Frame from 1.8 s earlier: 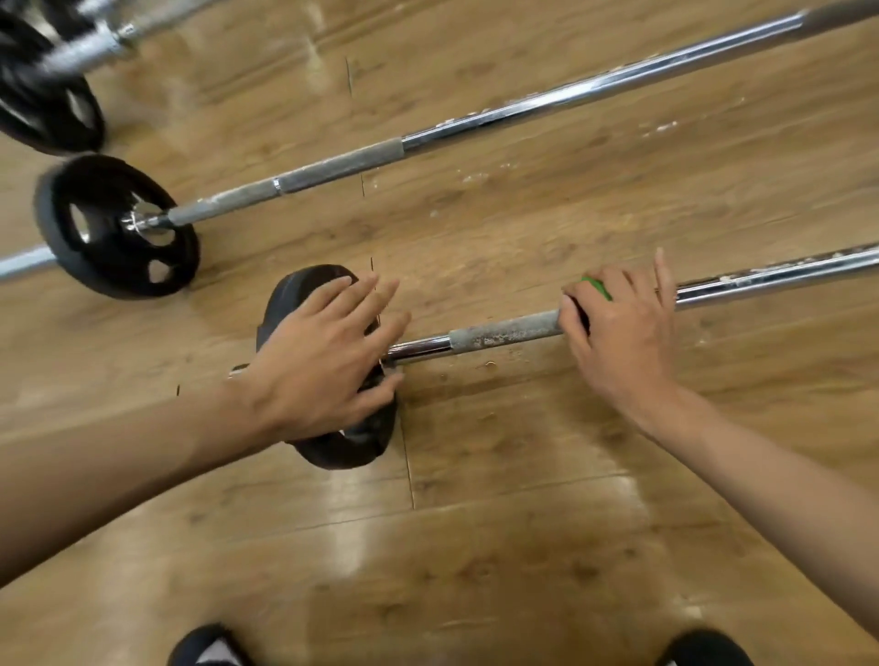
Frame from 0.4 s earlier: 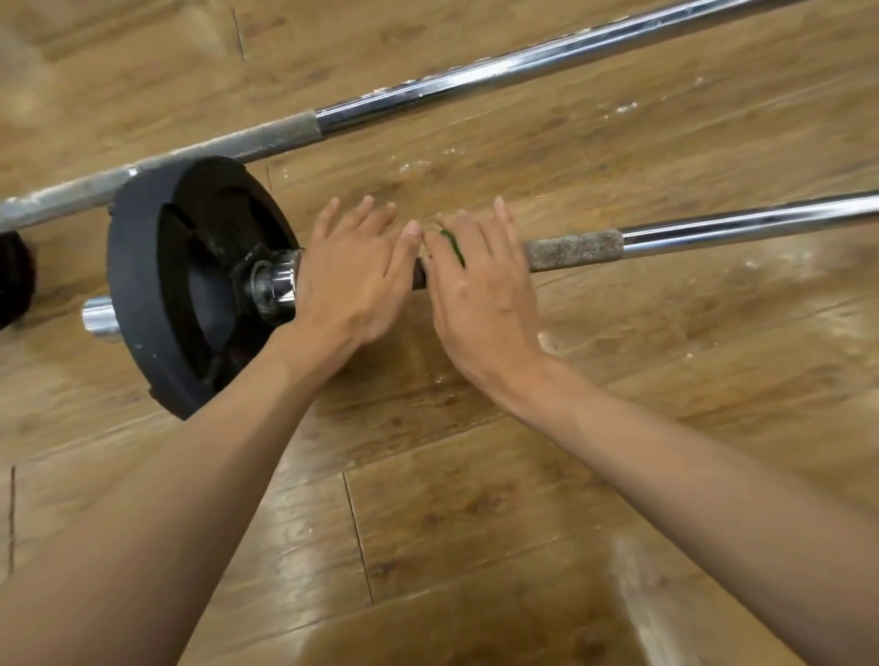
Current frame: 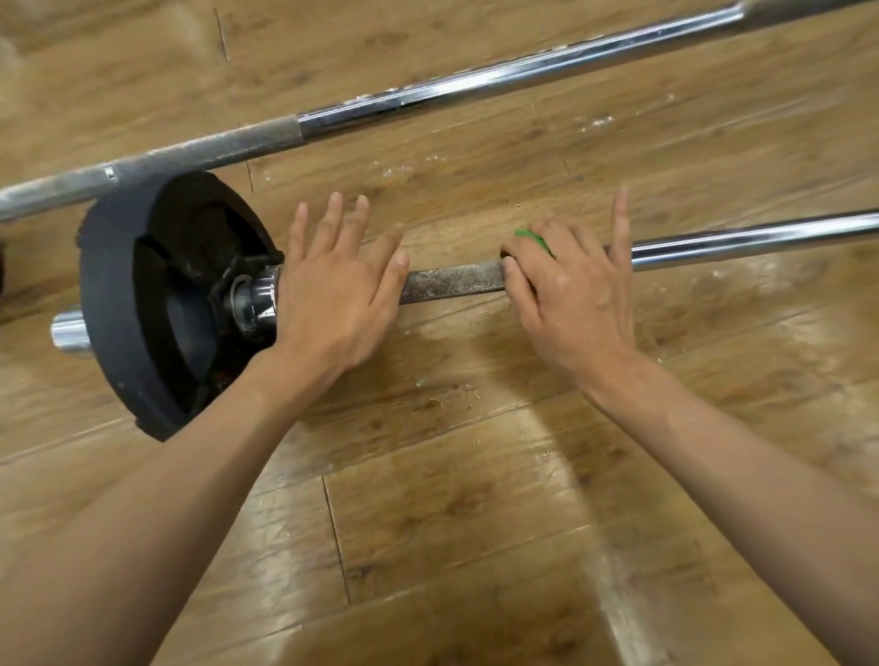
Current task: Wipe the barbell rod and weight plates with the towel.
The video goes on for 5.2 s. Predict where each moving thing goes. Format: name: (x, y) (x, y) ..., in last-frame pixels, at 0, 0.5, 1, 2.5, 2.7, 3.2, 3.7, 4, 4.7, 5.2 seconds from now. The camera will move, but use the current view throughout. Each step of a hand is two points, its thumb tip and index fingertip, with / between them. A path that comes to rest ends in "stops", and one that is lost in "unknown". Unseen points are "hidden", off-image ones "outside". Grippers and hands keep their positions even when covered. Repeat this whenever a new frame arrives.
green and black towel: (534, 244) (548, 333) (779, 320) (707, 326) (795, 288) (803, 294) (742, 298) (851, 290) (746, 344) (841, 247)
short chrome barbell with black plates: (769, 236) (781, 308) (786, 359) (795, 340) (782, 336) (766, 322) (767, 307) (782, 336) (799, 357) (767, 277)
left hand: (400, 251)/(393, 227) (490, 315)/(455, 291) (536, 378)/(478, 345) (530, 373)/(480, 341) (532, 368)/(484, 346) (593, 343)/(543, 320) (600, 325)/(547, 315) (607, 354)/(553, 320) (622, 389)/(562, 348) (584, 296)/(525, 287)
right hand: (516, 251)/(518, 252) (529, 339)/(528, 323) (797, 320)/(772, 319) (731, 342)/(733, 287) (824, 296)/(828, 260) (804, 315)/(831, 255) (720, 332)/(744, 271) (806, 308)/(823, 275) (724, 358)/(715, 328) (813, 258)/(857, 205)

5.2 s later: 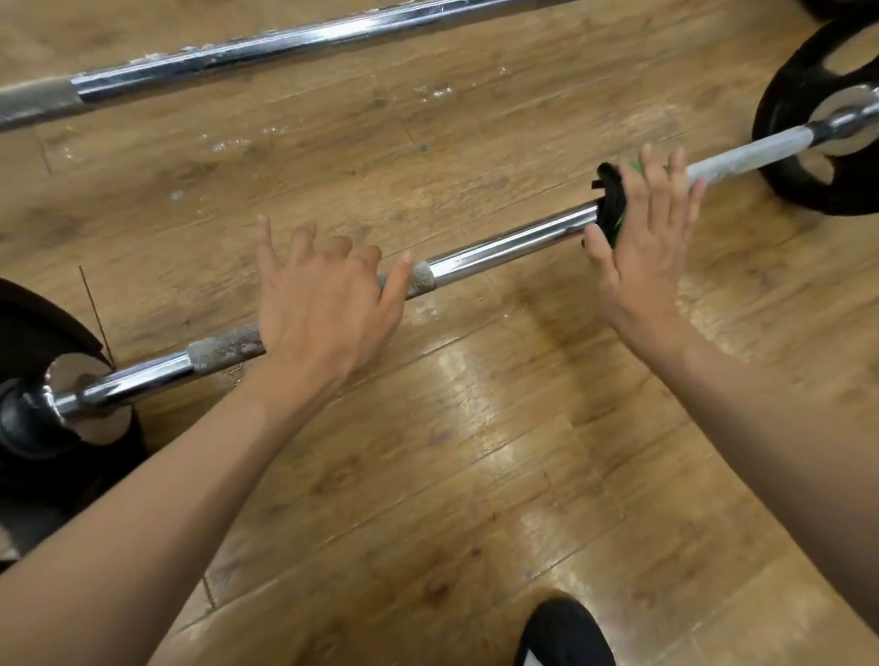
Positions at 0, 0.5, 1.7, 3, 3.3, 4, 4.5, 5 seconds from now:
green and black towel: (618, 196) (575, 195) (627, 214) (532, 243) (601, 217) (502, 261) (511, 272) (531, 248)
short chrome barbell with black plates: (560, 225) (537, 215) (573, 253) (570, 243) (575, 250) (567, 238) (592, 246) (572, 251)
left hand: (403, 256)/(365, 256) (403, 243)/(372, 242) (432, 305)/(389, 281) (431, 302)/(385, 277) (434, 306)/(389, 283) (421, 317)/(391, 303) (451, 291)/(409, 269) (445, 262)/(388, 262)
right hand: (595, 207)/(629, 160) (548, 214)/(573, 167) (618, 202)/(625, 192) (486, 259)/(477, 263) (611, 209)/(596, 221) (491, 297)/(497, 258) (494, 332)/(481, 270) (500, 290)/(496, 261)

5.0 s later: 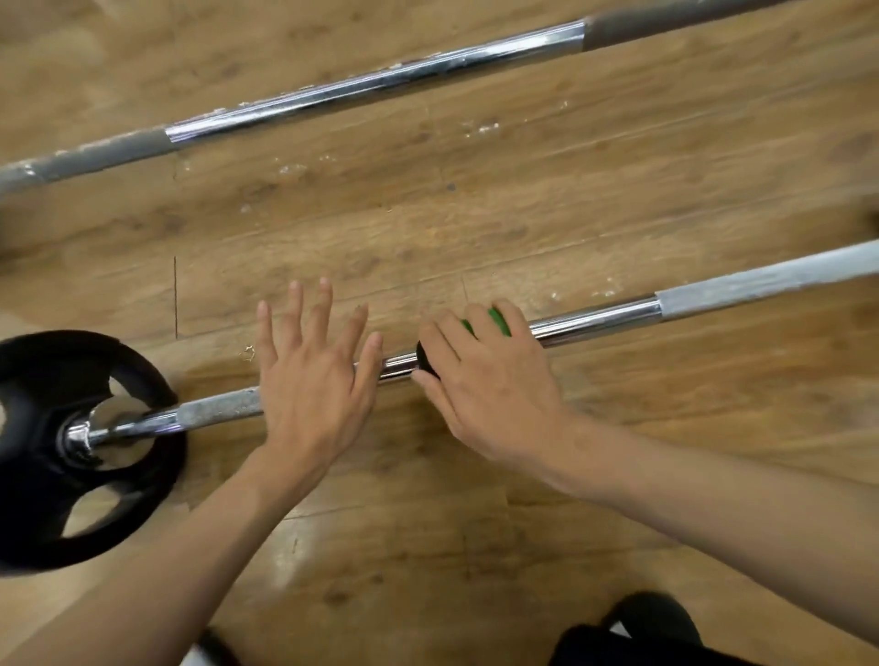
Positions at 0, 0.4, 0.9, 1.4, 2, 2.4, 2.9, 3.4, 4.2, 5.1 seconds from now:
green and black towel: (478, 325) (685, 281) (689, 281) (748, 282) (627, 272) (703, 254) (546, 268) (610, 296) (806, 279) (728, 245)
short chrome barbell with black plates: (536, 334) (546, 325) (518, 338) (519, 331) (499, 313) (502, 287) (481, 293) (493, 327) (491, 347) (480, 308)
left hand: (374, 328)/(355, 307) (402, 319)/(389, 311) (430, 316)/(416, 322) (437, 313)/(414, 312) (453, 308)/(409, 284) (446, 282)/(404, 268) (449, 282)/(405, 270) (462, 316)/(419, 300) (583, 312)/(531, 299) (583, 262)/(529, 265)
right hand: (423, 364)/(445, 329) (665, 288)/(669, 261) (571, 302)/(587, 280) (640, 278)/(652, 252) (587, 265)/(589, 263) (740, 211)/(739, 226) (556, 257)/(556, 255) (620, 278)/(619, 273) (821, 273)/(821, 260) (734, 243)/(719, 240)

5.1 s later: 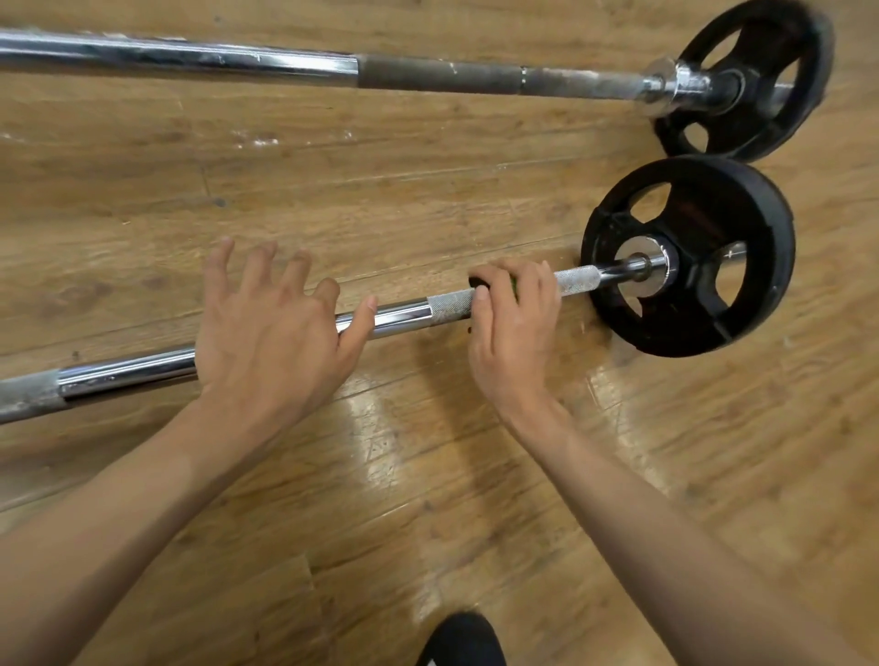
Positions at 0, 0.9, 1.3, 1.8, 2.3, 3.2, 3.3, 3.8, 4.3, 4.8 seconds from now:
green and black towel: (488, 283) (571, 296) (497, 312) (438, 350) (478, 388) (642, 390) (590, 418) (639, 357) (549, 293) (469, 240)
short chrome barbell with black plates: (254, 350) (271, 387) (267, 380) (283, 402) (300, 457) (308, 542) (306, 547) (291, 491) (270, 364) (254, 279)
left hand: (367, 298)/(314, 298) (381, 337)/(327, 324) (381, 336)/(332, 319) (385, 361)/(338, 332) (402, 428)/(357, 373) (437, 531)/(390, 457) (438, 536)/(390, 460) (415, 471)/(371, 409) (381, 346)/(333, 304) (379, 272)/(318, 248)
right hand: (491, 281)/(481, 278) (568, 302)/(564, 284) (494, 321)/(491, 292) (427, 361)/(418, 334) (463, 392)/(455, 376) (660, 389)/(639, 391) (611, 405)/(590, 415) (652, 360)/(637, 358) (547, 291)/(540, 278) (462, 255)/(457, 220)

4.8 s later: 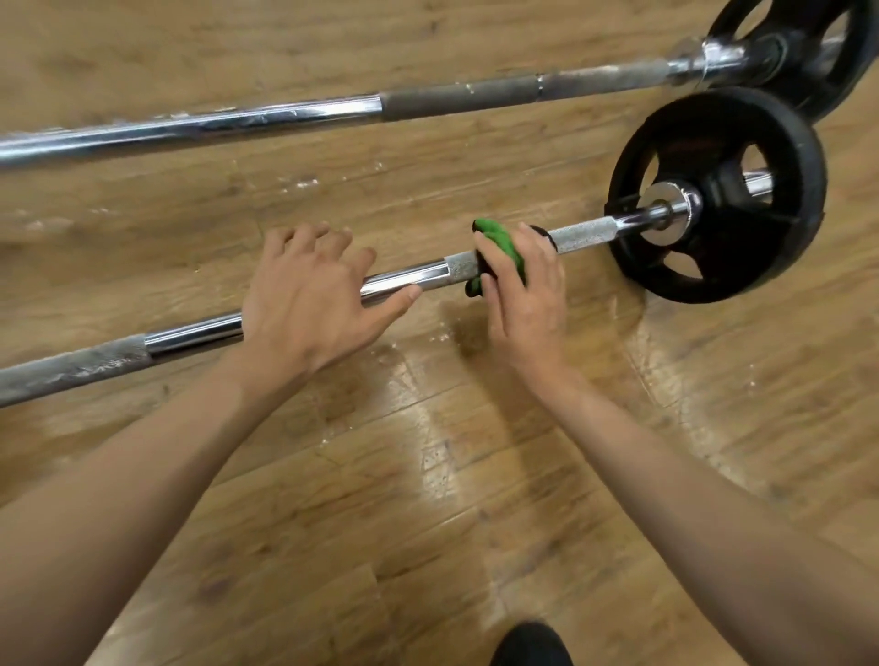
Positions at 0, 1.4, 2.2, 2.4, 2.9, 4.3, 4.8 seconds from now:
green and black towel: (499, 249) (588, 268) (549, 279) (711, 238) (848, 152) (696, 240) (710, 227)
short chrome barbell with black plates: (305, 308) (348, 390) (342, 392) (318, 384) (348, 380) (367, 376) (403, 364)
left hand: (415, 289)/(359, 273) (445, 373)/(392, 333) (455, 352)/(407, 326) (555, 257)/(488, 273) (678, 238)/(604, 236) (614, 260)/(558, 276) (611, 268)/(559, 283)
right hand: (493, 264)/(485, 231) (602, 261)/(590, 268) (506, 281)/(541, 290) (624, 279)/(670, 275) (796, 202)/(806, 184) (650, 230)/(635, 225) (690, 219)/(686, 217)

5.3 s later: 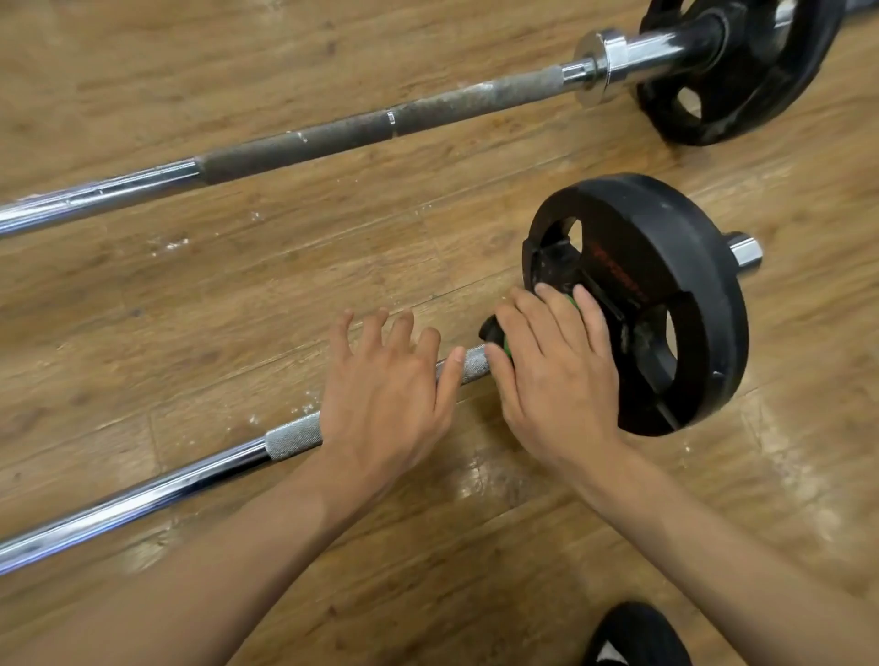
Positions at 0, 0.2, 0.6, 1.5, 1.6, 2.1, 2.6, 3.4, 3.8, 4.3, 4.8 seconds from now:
green and black towel: (511, 327) (514, 326) (521, 326) outside outside (721, 286) (695, 273) (689, 241) (688, 256) (678, 229) (673, 190)
short chrome barbell with black plates: (110, 512) (118, 514) (117, 527) (181, 585) (181, 585) (406, 496) (714, 344) (702, 324) (708, 322) (690, 300) (639, 257)
left hand: (452, 346)/(417, 355) (448, 349)/(415, 360) (450, 351)/(414, 362) (526, 352)/(478, 305) (621, 321)/(565, 250) (759, 321)/(715, 227) (735, 268)/(694, 196) (722, 234)/(675, 202) (734, 219)/(687, 182) (716, 217)/(656, 164) (685, 143)/(627, 129)
right hand: (502, 330)/(516, 309) (462, 297)/(498, 326) (480, 319)/(499, 313) outside/(832, 258) outside (702, 295)/(680, 258) (685, 279)/(669, 246) (676, 257)/(676, 221) (673, 268)/(665, 229) (647, 252)/(637, 207) (662, 197)/(657, 163)

